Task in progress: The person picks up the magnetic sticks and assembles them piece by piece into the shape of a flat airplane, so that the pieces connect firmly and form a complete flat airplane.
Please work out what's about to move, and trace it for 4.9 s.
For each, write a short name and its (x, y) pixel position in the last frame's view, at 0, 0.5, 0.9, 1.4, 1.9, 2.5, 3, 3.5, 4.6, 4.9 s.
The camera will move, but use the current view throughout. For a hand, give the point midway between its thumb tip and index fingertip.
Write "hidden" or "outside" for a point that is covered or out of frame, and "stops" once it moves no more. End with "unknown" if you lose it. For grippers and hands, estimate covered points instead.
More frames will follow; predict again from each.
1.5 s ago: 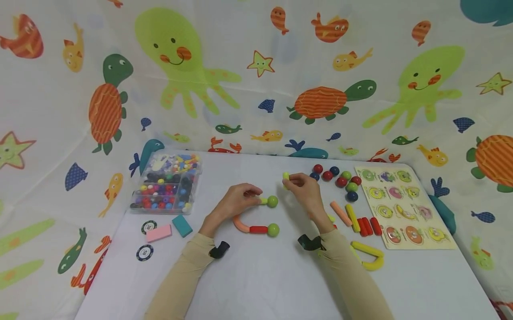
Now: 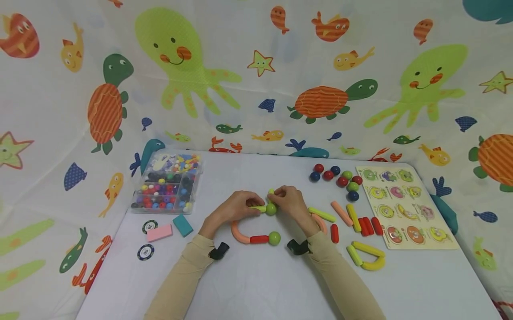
dark blue magnetic ball: (314, 176) (314, 176) (314, 176) (313, 177) (312, 176) (281, 176) (270, 183) stops
left hand: (258, 210) (259, 205) (261, 199) (265, 198) (268, 200) (267, 200) (267, 201) (267, 201) (256, 189) (257, 190)
right hand: (268, 196) (278, 186) (310, 169) (311, 173) (309, 175) (278, 176) (266, 182) (264, 182) (331, 184) (329, 209)

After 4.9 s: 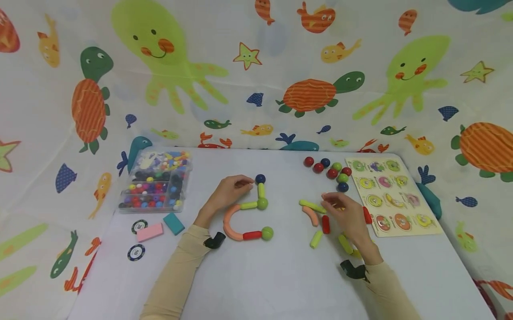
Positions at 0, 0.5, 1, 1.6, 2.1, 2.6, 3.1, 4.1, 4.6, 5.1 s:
curved peach magnetic stick: (311, 215) (310, 213) (306, 212) (294, 177) (279, 174) (274, 177) stops
left hand: (248, 185) (248, 185) (248, 183) (248, 178) (251, 177) (255, 178) (255, 178) (257, 174) (260, 174) (261, 174)
right hand: (319, 201) (306, 216) (303, 214) (289, 179) (275, 175) (271, 178) (269, 178) (294, 162) (317, 161) (315, 166)

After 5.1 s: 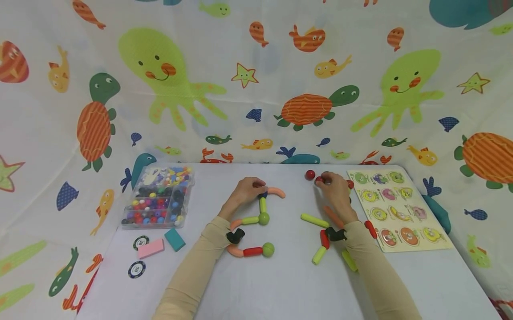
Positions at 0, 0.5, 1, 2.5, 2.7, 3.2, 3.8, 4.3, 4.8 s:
red magnetic ball: (319, 181) (316, 183) (309, 181) (286, 197) stops
left hand: (261, 187) (264, 187) (267, 188) (266, 188) (266, 188) (260, 186) (243, 201) (248, 213) (249, 217)
right hand: (315, 178) (312, 183) (305, 182) (282, 199) (282, 198) (283, 196) (318, 189) (310, 216) (307, 219)

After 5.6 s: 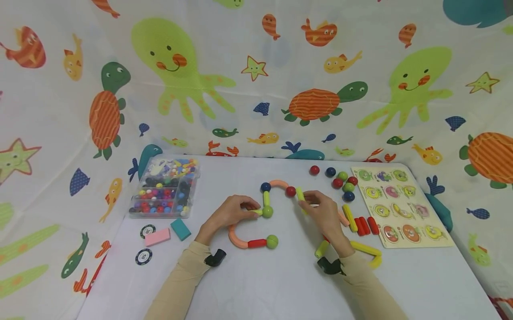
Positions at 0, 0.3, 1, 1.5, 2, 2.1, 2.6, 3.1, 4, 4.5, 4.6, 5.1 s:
long lime-green magnetic stick: (302, 201) (297, 208) stops
dark blue magnetic ball: (349, 196) (349, 196) (349, 196) (349, 196) (349, 196) (349, 196) (349, 196) (347, 197) (348, 192) (337, 184) (337, 184) (317, 203)
left hand: (254, 213) (254, 214) (254, 213) (254, 213) (254, 213) (254, 213) (254, 214) (254, 213) (253, 206) (277, 197) (282, 198) (293, 206)
right hand: (297, 200) (293, 206) (290, 205) (291, 206) (324, 184) (335, 180) (354, 188) (347, 193) (348, 189) (339, 183) (335, 184) (313, 201)

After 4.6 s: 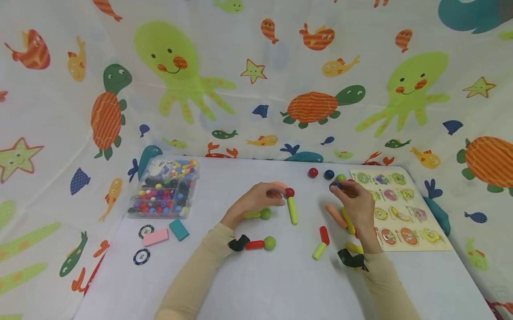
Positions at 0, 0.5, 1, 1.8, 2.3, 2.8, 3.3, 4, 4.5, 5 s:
dark blue magnetic ball: (334, 186) (315, 204) (304, 219) (297, 226) (296, 225) stops
left hand: (280, 199) (291, 208) (292, 209) (292, 208) (275, 200) (260, 211) stops
right hand: (332, 186) (311, 203) (299, 219) (293, 227) (291, 226) (288, 225) (298, 217) (375, 219) (371, 228) (368, 230)

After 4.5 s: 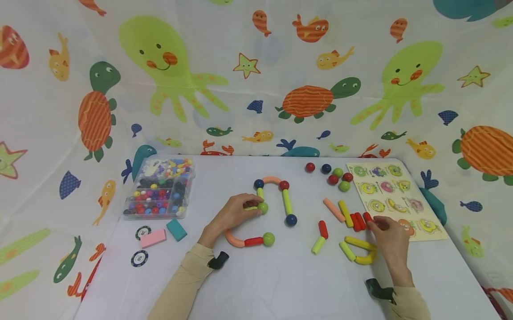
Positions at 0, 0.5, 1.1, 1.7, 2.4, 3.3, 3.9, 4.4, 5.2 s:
long lime-green magnetic stick: (287, 203) (287, 203) (287, 203) (287, 203) (287, 203) (285, 200) (286, 198) (283, 194) (282, 193)
dark blue magnetic ball: (291, 220) (291, 220) (291, 220) (291, 220) (291, 220) (291, 220) (290, 216) (288, 210) (287, 210)
short red magnetic stick: (368, 220) (367, 219) (358, 200) (282, 199) (274, 207) stops
left hand: (258, 208) (258, 208) (258, 209) (258, 209) (257, 209) (264, 208) (266, 210) (265, 211) (247, 246)
right hand: (369, 222) (366, 224) (356, 202) (282, 202) (271, 210) (281, 208) (286, 220) (283, 214) (282, 214)

